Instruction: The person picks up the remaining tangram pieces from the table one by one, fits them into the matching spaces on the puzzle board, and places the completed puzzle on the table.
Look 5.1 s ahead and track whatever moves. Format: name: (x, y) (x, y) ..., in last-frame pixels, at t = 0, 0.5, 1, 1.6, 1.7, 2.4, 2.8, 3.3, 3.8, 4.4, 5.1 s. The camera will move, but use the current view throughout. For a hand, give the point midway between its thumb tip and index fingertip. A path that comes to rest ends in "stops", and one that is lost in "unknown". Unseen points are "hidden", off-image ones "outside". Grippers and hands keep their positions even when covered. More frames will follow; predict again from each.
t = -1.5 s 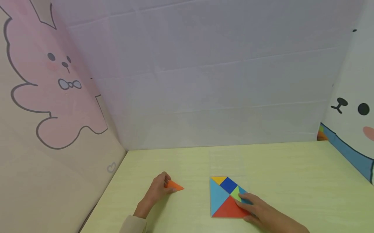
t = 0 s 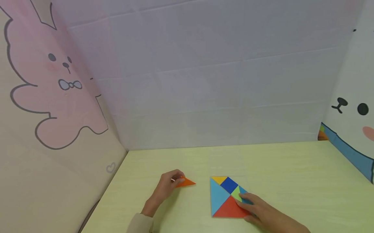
orange triangular tangram piece: (185, 183) (193, 180) (201, 179) (210, 178) (212, 178) (222, 177) (228, 177) (235, 179) (239, 179) (240, 180) (242, 182)
left hand: (184, 180) (192, 177) (200, 175) (210, 172) (212, 172) (223, 171) (228, 171) (236, 172) (240, 173) (241, 173) (243, 174)

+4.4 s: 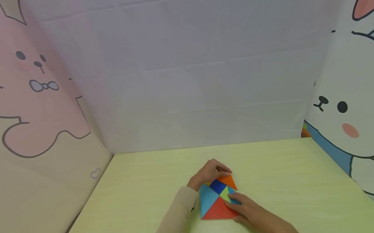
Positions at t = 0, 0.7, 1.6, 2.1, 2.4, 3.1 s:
left hand: (230, 173) (232, 174) (233, 179) (233, 181) (233, 186) (233, 187)

